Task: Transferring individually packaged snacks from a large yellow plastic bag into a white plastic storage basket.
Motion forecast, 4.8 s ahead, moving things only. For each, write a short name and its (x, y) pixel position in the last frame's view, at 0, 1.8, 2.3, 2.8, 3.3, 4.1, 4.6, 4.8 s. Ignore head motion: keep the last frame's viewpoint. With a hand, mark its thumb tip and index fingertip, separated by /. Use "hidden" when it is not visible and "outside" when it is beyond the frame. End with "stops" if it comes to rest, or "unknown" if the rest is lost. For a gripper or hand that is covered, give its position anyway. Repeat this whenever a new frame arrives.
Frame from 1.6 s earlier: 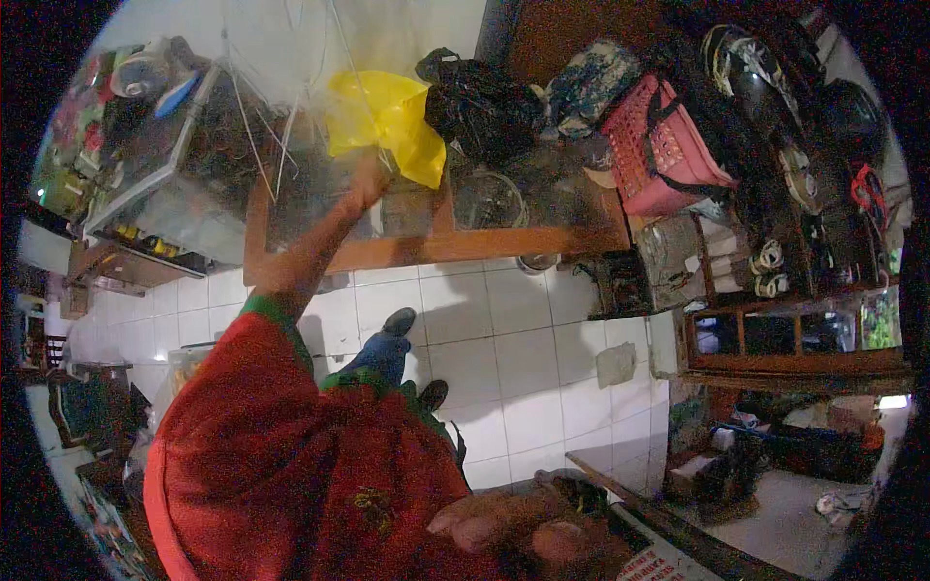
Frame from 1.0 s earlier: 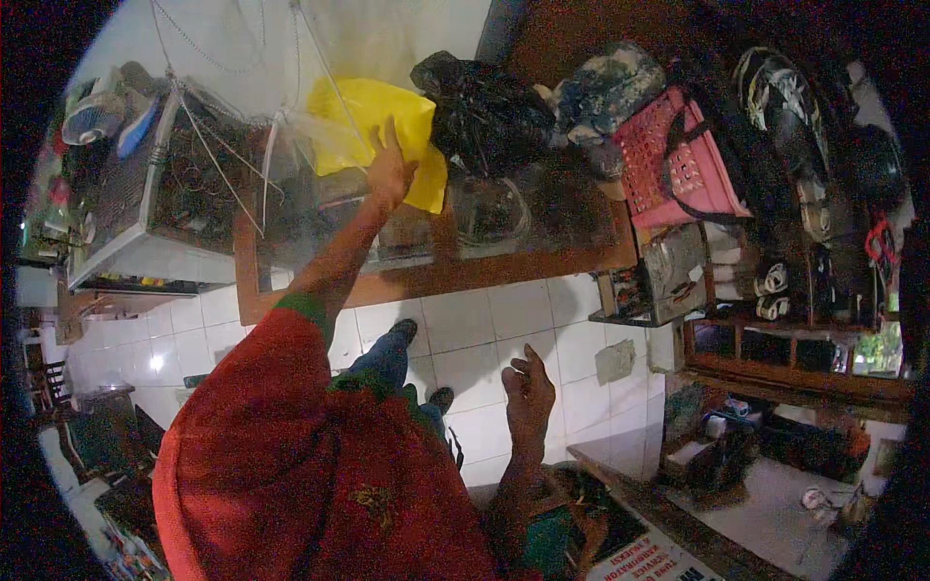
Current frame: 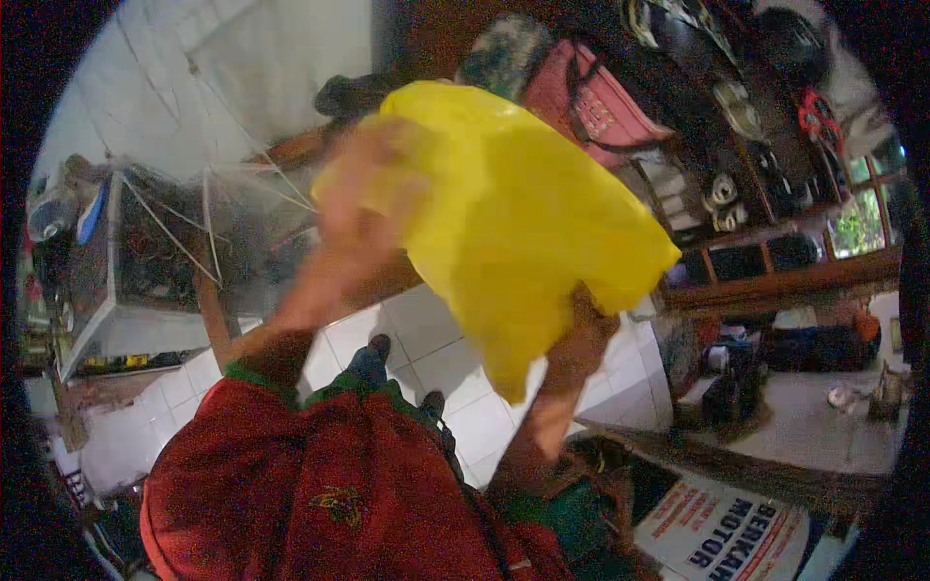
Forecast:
yellow plastic bag: (509, 225) (498, 513) (445, 554) (380, 535) (382, 528) (387, 533) outside outside
left hand: (416, 176)/(419, 148) (433, 504)/(432, 488) (403, 541)/(409, 534) (338, 547)/(337, 531) (354, 546)/(356, 535) (372, 530)/(373, 520) outside/(362, 575) outside
right hand: (574, 291)/(588, 277) (528, 533)/(528, 519) (467, 577)/(463, 567) outside outside/(458, 579) (431, 565)/(432, 564) outside outside

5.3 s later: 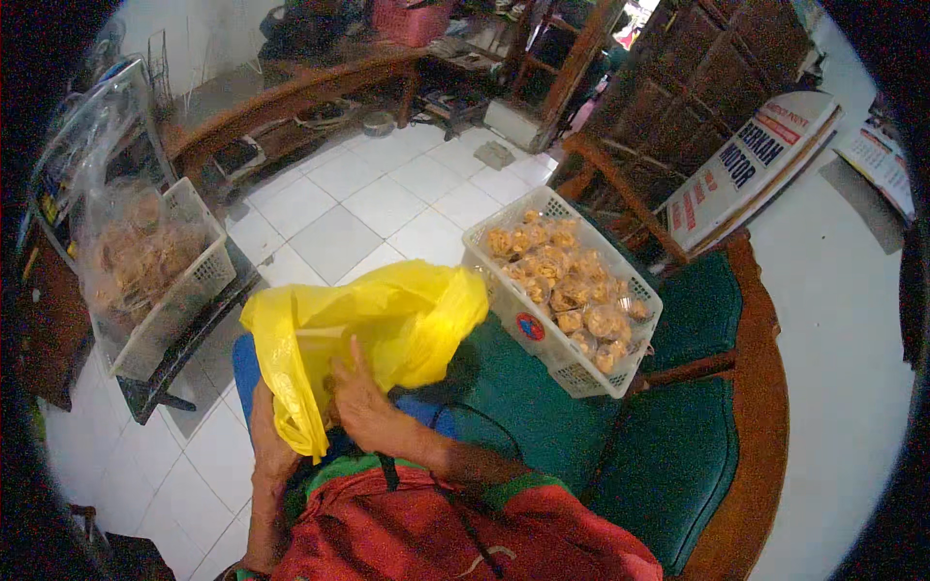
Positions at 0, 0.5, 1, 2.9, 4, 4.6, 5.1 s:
yellow plastic bag: (356, 331) (372, 358) (358, 347) (335, 281) (350, 285) (377, 242) (394, 244)
white plastic basket of snack cups: (561, 290) (561, 290) (561, 290) (561, 290) (553, 290) (551, 265) (551, 265)
left hand: (310, 405)/(282, 367) (237, 397)/(254, 385) (235, 386)/(251, 375) (250, 296)/(256, 302) (255, 287)/(267, 292) (302, 241)/(308, 248) (328, 237)/(333, 245)
right hand: (335, 411)/(332, 399) (364, 363)/(379, 301) (356, 395)/(343, 369) (408, 297)/(433, 256) (541, 330)/(545, 323) (540, 326)/(562, 296) (539, 298)/(537, 261)

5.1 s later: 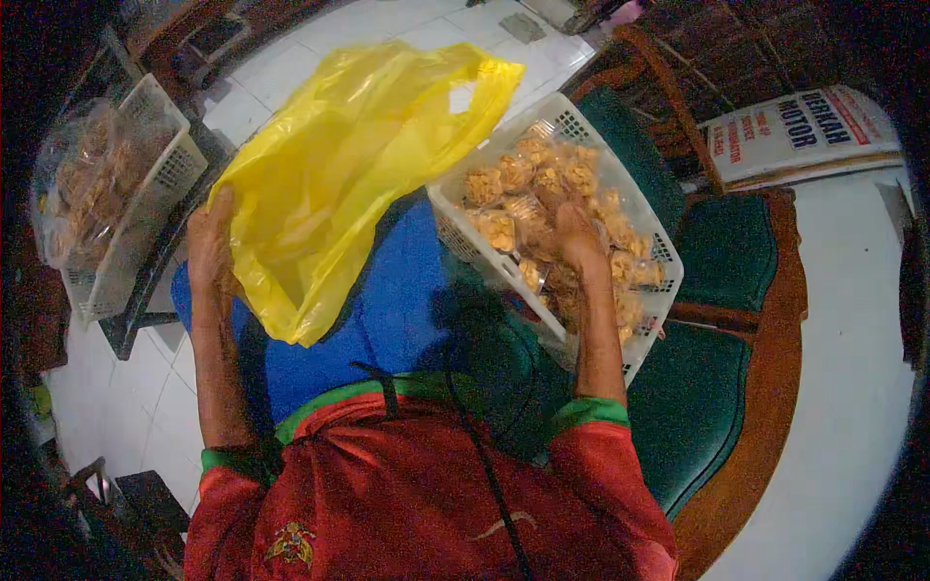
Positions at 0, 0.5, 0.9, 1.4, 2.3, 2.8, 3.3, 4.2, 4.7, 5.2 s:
yellow plastic bag: (331, 177) (346, 167) (302, 189) (330, 198) (336, 203) (315, 205) (342, 202) (333, 191) (318, 193) (330, 196)
clear cups of golden snacks: (541, 211) (437, 208) (317, 201) (320, 219) (286, 246) (286, 246) hidden hidden hidden hidden
clear cups of golden snacks: hidden hidden hidden hidden hidden (372, 253) (324, 249) hidden hidden hidden
clear cups of golden snacks: hidden hidden hidden hidden hidden hidden (516, 211) (504, 205) (506, 196) (288, 241)
left hand: (231, 188)/(247, 189) (236, 196)/(255, 191) (210, 223)/(235, 209) (217, 215)/(243, 215) (219, 228)/(242, 216) (223, 239)/(240, 224) (194, 241)/(221, 238) (263, 191)/(276, 189) (244, 215)/(260, 210) (226, 264)/(215, 244)
right hand: (538, 247)/(544, 195) (461, 237)/(451, 141) (312, 224)/(296, 188) (318, 253)/(310, 224) (512, 187)/(525, 157) (373, 280)/(368, 196) (331, 266)/(329, 230) (491, 209)/(520, 167) (524, 218)/(528, 151) (278, 264)/(261, 237)

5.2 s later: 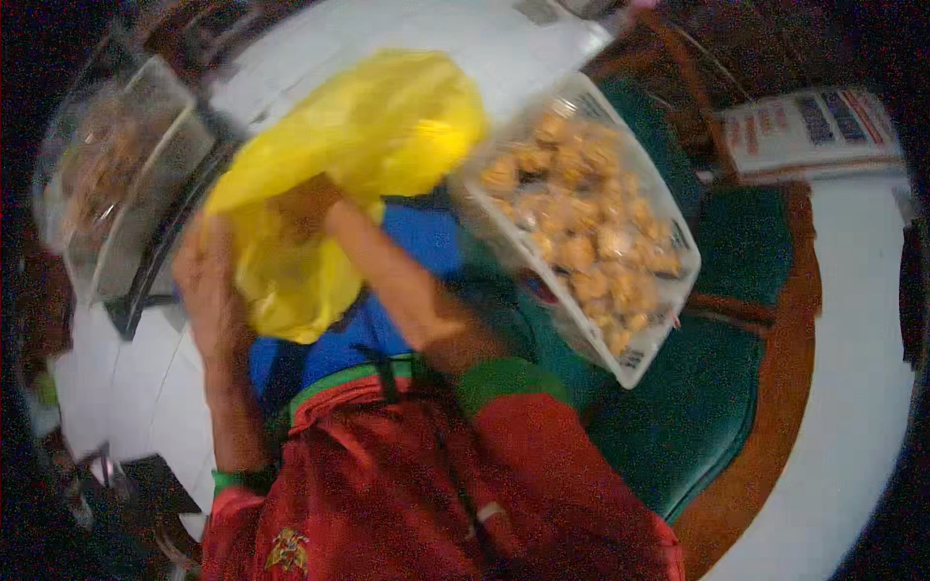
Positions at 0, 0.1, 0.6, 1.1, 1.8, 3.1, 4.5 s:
yellow plastic bag: (334, 167) (347, 159) (329, 168) (329, 174) (318, 179) (316, 170) (297, 162)
clear cups of golden snacks: hidden hidden hidden hidden hidden (582, 160) (285, 223)
left hand: (221, 238)/(212, 217) (204, 221)/(224, 202) (220, 224)/(204, 187) (211, 205)/(225, 191) (213, 205)/(225, 195) (190, 216)/(209, 203) (168, 220)/(193, 203)
right hand: (284, 239)/(268, 211) (289, 233)/(295, 186) (612, 216)/(643, 182) (620, 205)/(630, 184) (570, 244)/(608, 208) (565, 156)/(595, 129) (285, 174)/(278, 185)

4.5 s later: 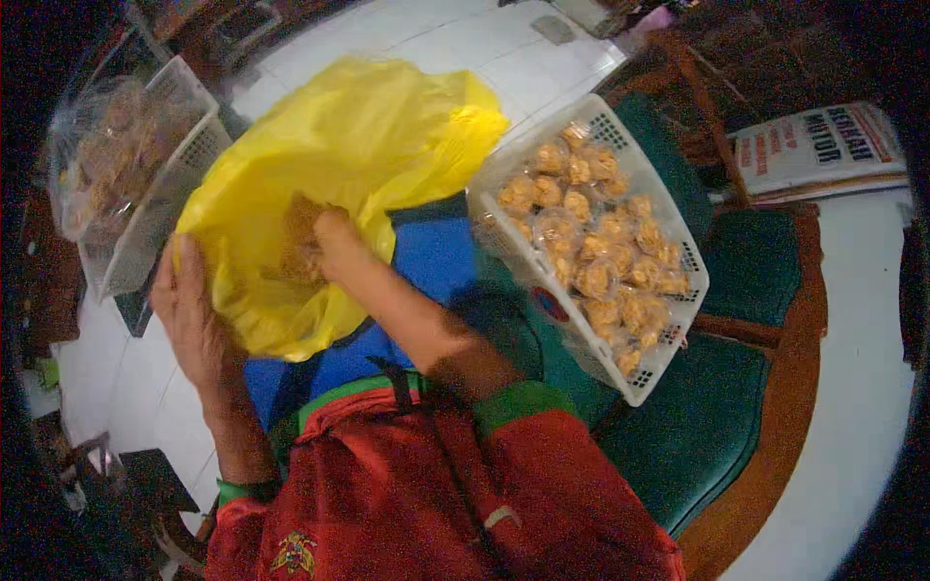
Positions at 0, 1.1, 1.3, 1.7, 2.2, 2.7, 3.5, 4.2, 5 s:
yellow plastic bag: (320, 189) (336, 185) (355, 170) (334, 197) (332, 208) (325, 211) (290, 217) (300, 205) (294, 207)
clear cups of golden snacks: hidden (575, 174) (575, 174) (552, 170) (556, 170) (302, 212) (310, 253) (334, 235) (334, 235)
left hand: (191, 239)/(214, 223) (254, 190)/(269, 183) (277, 164)/(286, 159) (265, 199)/(279, 197) (273, 214)/(281, 211) (256, 221)/(267, 225) (204, 234)/(219, 235) (206, 227)/(218, 225) (215, 231)/(215, 229)
right hand: (301, 196)/(293, 206) (569, 191)/(587, 156) (556, 184)/(585, 149) (546, 175)/(567, 148) (541, 177)/(567, 152) (296, 224)/(299, 199) (320, 262)/(325, 227) (349, 249)/(342, 230) (578, 183)/(598, 162)

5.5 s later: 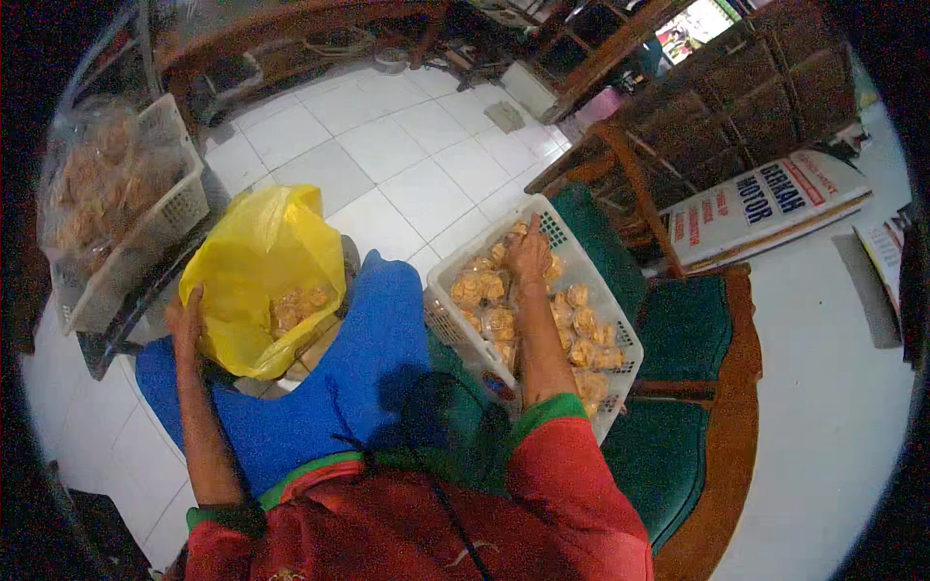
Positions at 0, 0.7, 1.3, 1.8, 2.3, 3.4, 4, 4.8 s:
clear cups of golden snacks: (514, 241) (257, 287) (253, 308) hidden hidden hidden hidden hidden
clear cups of golden snacks: hidden hidden hidden (576, 390) (583, 381) (267, 327) (292, 306) (292, 306)
left hand: (195, 286)/(194, 286) (220, 280)/(224, 281) (209, 291)/(191, 285) (207, 279)/(181, 253) (208, 274)/(184, 250) (218, 304)/(194, 292) (217, 288)/(202, 275) (211, 289)/(195, 273)
right hand: (514, 235)/(539, 217) (275, 258)/(287, 246) (255, 292)/(258, 277) (590, 335)/(621, 311) (569, 391)/(599, 368) (263, 313)/(274, 300) (487, 259)/(516, 227) (572, 316)/(592, 297)

